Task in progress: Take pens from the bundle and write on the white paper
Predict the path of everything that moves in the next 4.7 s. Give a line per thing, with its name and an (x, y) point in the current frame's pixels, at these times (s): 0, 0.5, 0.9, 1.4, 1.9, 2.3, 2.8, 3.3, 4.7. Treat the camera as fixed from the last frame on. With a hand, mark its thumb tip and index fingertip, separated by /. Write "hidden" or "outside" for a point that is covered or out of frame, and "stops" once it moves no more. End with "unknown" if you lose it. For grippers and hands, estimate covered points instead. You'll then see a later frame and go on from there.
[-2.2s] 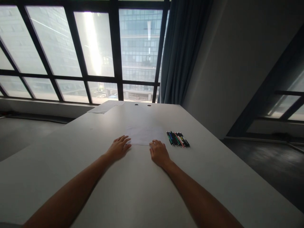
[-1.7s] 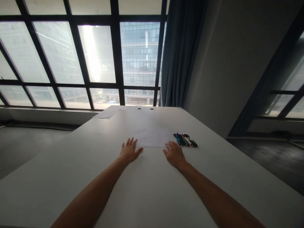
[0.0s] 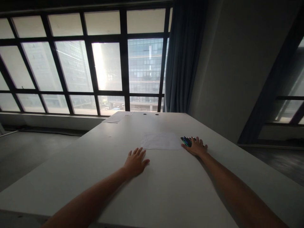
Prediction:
white paper sheet: (161, 141) (165, 141) (167, 149) (167, 155) (166, 156) (165, 154) (167, 151) stops
bundle of pens: (191, 141) (191, 141) (189, 138) (172, 134) (157, 135) (157, 134) (159, 135) (161, 136) (162, 135)
left hand: (149, 159)/(146, 151) (158, 152)/(157, 147) (156, 157)/(158, 157) (154, 158)/(156, 156) (154, 157)/(156, 157) (154, 157)/(156, 157) (152, 142)/(151, 139) (159, 139)/(157, 131) (160, 138)/(160, 133)
right hand: (182, 144)/(192, 137) (184, 142)/(189, 138) (185, 139)/(188, 135) (172, 137)/(170, 131) (159, 139)/(153, 133) (161, 139)/(157, 130) (167, 140)/(167, 133) (168, 141)/(169, 133) (175, 138)/(174, 138)

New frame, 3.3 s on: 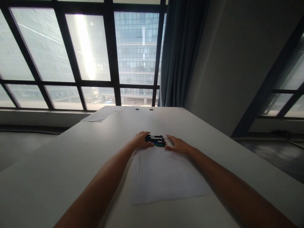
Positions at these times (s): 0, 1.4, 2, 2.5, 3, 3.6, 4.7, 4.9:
left hand: (154, 145)/(151, 133) (154, 144)/(155, 136) (153, 144)/(152, 136) (145, 144)/(142, 136) (141, 144)/(142, 144) (142, 146)/(143, 145) stops
right hand: (165, 147)/(166, 135) (175, 145)/(173, 142) (175, 145)/(173, 142) (175, 141)/(173, 143) unknown

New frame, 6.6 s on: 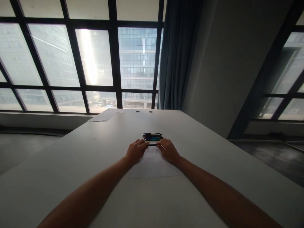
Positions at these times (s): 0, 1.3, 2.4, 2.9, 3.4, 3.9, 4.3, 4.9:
black pen: (152, 145) (152, 144) (150, 145) (149, 148) stops
left hand: (148, 147)/(149, 144) (147, 145)/(146, 144) (151, 147)/(153, 144) (151, 150)/(150, 149) (151, 150)/(149, 151) (151, 151)/(149, 151) (151, 149)/(150, 149) (151, 149)/(150, 148)
right hand: (158, 145)/(156, 145) (159, 143)/(158, 147) (158, 143)/(158, 151) (155, 147)/(156, 152) (159, 149)/(159, 145) (160, 150)/(159, 150) (159, 146)/(157, 149) (156, 148)/(156, 149)

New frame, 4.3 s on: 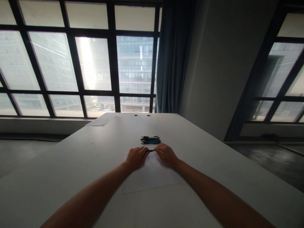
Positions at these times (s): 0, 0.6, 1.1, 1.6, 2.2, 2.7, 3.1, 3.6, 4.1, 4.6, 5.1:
black pen: (147, 151) (146, 150) (146, 152) (146, 152) (146, 151) (144, 150) (142, 150) (140, 153) stops
right hand: (156, 148)/(155, 152) (154, 150)/(153, 152) (155, 150)/(154, 153) (155, 152)/(154, 154) (155, 153)/(154, 152) (156, 151)/(155, 149) (157, 151)/(155, 150) (163, 146)/(160, 146) stops

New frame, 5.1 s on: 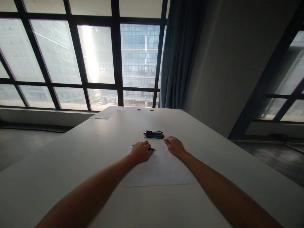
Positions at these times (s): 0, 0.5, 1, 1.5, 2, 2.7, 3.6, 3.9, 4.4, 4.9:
black pen: (144, 148) (144, 145) (142, 146) (136, 147) (139, 145) stops
left hand: (153, 151)/(150, 150) (153, 147)/(154, 144) (150, 148)/(152, 145) (149, 145)/(151, 142) (153, 147)/(153, 146) (152, 146)/(152, 147) (151, 147)/(151, 144) (150, 148)/(150, 146) (150, 147)/(151, 147) (151, 147)/(150, 149)
right hand: (167, 141)/(164, 141) (157, 145)/(156, 146) (159, 145)/(158, 146) (161, 144)/(160, 144) (158, 146)/(156, 146) (157, 146)/(156, 147) (163, 142)/(163, 143) (164, 143)/(164, 145) (159, 144)/(158, 144) (155, 147)/(154, 148)

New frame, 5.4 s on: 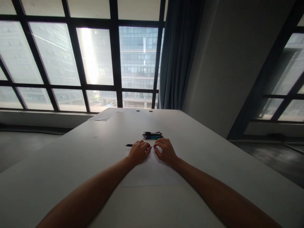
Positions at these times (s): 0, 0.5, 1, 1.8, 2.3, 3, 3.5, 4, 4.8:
black pen: (137, 146) (136, 146) (137, 146) (137, 146) (135, 146) (136, 145) (140, 145) (146, 146) (138, 144)
thin pen refill: (152, 146) (152, 146) (153, 145) (153, 146) (160, 142) (156, 145) stops
left hand: (150, 148)/(149, 148) (149, 147)/(150, 148) (149, 147)/(149, 148) (151, 147)/(149, 148) (148, 145)/(147, 147) (145, 148)/(149, 144) (143, 148)/(152, 138) (150, 147)/(153, 145) (138, 147)/(145, 144)
right hand: (155, 147)/(154, 148) (157, 147)/(155, 147) (156, 147)/(155, 147) (158, 147)/(157, 147) (165, 143)/(165, 145) (161, 146)/(161, 147) (160, 145)/(158, 143) (156, 147)/(154, 146) (163, 142)/(161, 143)

